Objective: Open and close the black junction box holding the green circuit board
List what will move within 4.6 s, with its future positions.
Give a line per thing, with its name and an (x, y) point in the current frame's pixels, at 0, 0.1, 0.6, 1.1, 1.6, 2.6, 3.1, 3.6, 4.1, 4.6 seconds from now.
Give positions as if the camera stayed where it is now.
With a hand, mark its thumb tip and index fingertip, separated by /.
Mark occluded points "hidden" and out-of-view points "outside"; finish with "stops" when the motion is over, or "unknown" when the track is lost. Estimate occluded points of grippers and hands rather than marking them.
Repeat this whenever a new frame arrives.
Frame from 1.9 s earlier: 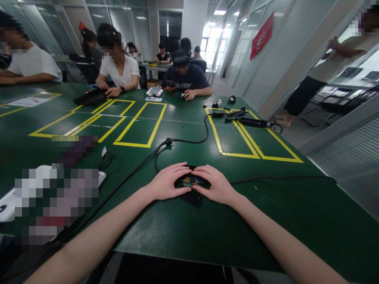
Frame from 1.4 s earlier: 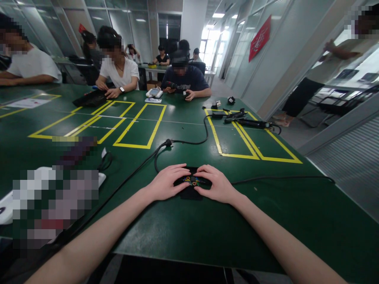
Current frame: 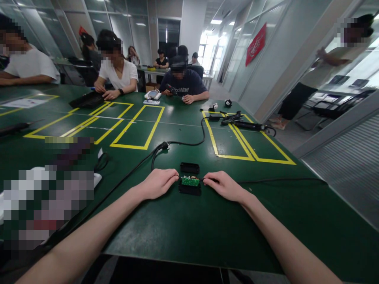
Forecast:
black junction box base: (190, 189) (190, 189) (190, 189) (190, 184) (190, 183) (190, 184) (190, 184) (197, 185) (194, 185) (190, 186)
black junction box lid: (190, 168) (190, 168) (190, 168) (190, 168) (190, 168) (190, 169) (191, 176) (197, 180) (194, 181) (190, 181)
left hand: (196, 177)/(194, 182) (195, 180)/(194, 184) (196, 181)/(197, 182) (197, 180)/(200, 182) (200, 178)/(196, 184) (198, 180)/(204, 167) (200, 190)/(211, 173) (200, 189)/(213, 179) (201, 189)/(213, 179) (199, 187)/(206, 178)
right hand: (220, 180)/(221, 187) (219, 182)/(220, 187) (220, 176)/(222, 185) (219, 177)/(220, 184) (217, 177)/(219, 182) (216, 173)/(214, 167) (217, 178)/(214, 178) (215, 189)/(213, 180) (214, 190)/(213, 184) (206, 189)/(207, 183)

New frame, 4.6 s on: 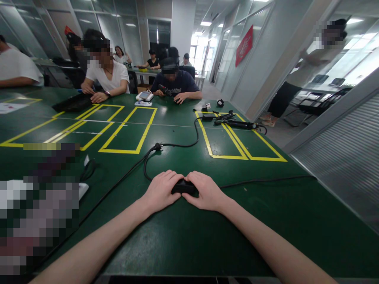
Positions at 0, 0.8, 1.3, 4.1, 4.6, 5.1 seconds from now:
black junction box base: (185, 191) (185, 193) (184, 192) (262, 158) stops
black junction box lid: (185, 186) (185, 188) (184, 187) (262, 154) hidden hidden
right hand: (201, 193)/(202, 186) (200, 197)/(202, 189) (203, 195)/(202, 186) (274, 155)/(279, 150) unknown

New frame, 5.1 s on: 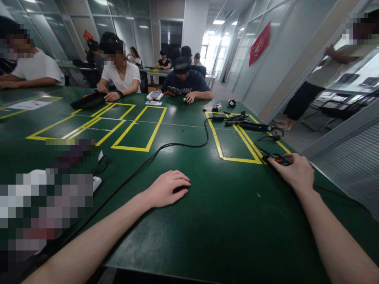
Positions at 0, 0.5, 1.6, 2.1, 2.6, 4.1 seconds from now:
green circuit board with attached black power cord: (278, 160) (277, 163) (204, 202) (202, 196) (202, 196) (200, 199)
black junction box base: (277, 164) (266, 164) (207, 220) (204, 214) stops
black junction box lid: hidden hidden (194, 190) (195, 184) (196, 181) (197, 175)
left hand: (205, 191)/(210, 189) (205, 191)/(209, 189) (212, 216)/(215, 191) (211, 215)/(211, 188) (209, 205)/(211, 189) (202, 184)/(189, 197)
right hand: (288, 159)/(301, 158) (287, 161)/(290, 161) (222, 206)/(217, 199) (219, 198)/(216, 193) (220, 206)/(216, 194) (227, 187)/(238, 202)

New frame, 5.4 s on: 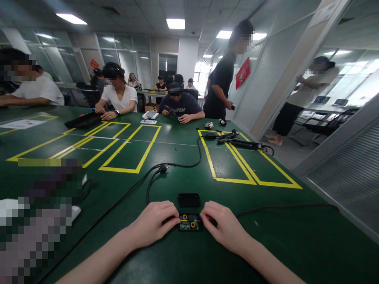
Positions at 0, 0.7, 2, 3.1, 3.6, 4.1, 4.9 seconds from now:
black junction box base: (189, 227) (189, 226) (187, 227) (187, 229) (184, 219) (185, 221) (187, 223)
black junction box lid: (189, 200) (189, 200) (187, 205) (187, 222) (184, 214) (185, 215) (187, 217)
left hand: (197, 219)/(193, 225) (195, 218)/(199, 213) (199, 219)/(200, 214) (199, 243)/(205, 215) (202, 221)/(203, 211) (204, 223)/(204, 213) (203, 224)/(210, 211)
right hand: (221, 215)/(223, 225) (222, 214)/(220, 219) (218, 212)/(212, 199) (217, 234)/(216, 230) (210, 221)/(205, 211) (208, 223)/(206, 214) (209, 226)/(205, 211)

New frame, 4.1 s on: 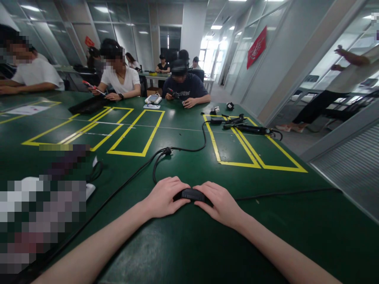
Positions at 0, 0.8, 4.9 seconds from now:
black junction box base: (191, 198) (193, 200) (272, 164)
right hand: (213, 200)/(210, 193) (213, 203)/(210, 190) (284, 161)/(291, 159)

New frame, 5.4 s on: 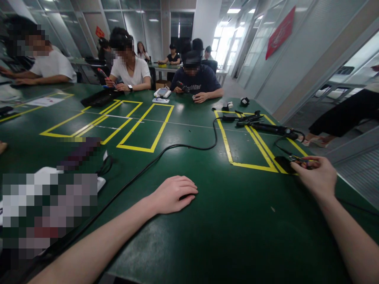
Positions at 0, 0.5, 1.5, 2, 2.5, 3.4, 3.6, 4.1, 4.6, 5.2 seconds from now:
green circuit board with attached black power cord: (302, 162) (276, 173) (203, 205) (202, 200) (199, 194) (201, 187) (203, 193) (202, 194) (203, 190) (203, 190)
black junction box base: (285, 165) (270, 177) (205, 229) (207, 209) (207, 209) (207, 209) (207, 209) (207, 209) (207, 209) (207, 199)
black junction box lid: hidden hidden (202, 188) (201, 185) (204, 180) stops
left hand: (212, 197)/(217, 196) (212, 197)/(217, 196) (216, 227)/(221, 192) (210, 199)/(213, 191) (209, 193)/(213, 190) (207, 188)/(208, 188) (208, 193)/(209, 193) (208, 194)/(209, 195) (207, 191)/(214, 191) (208, 189)/(213, 188)

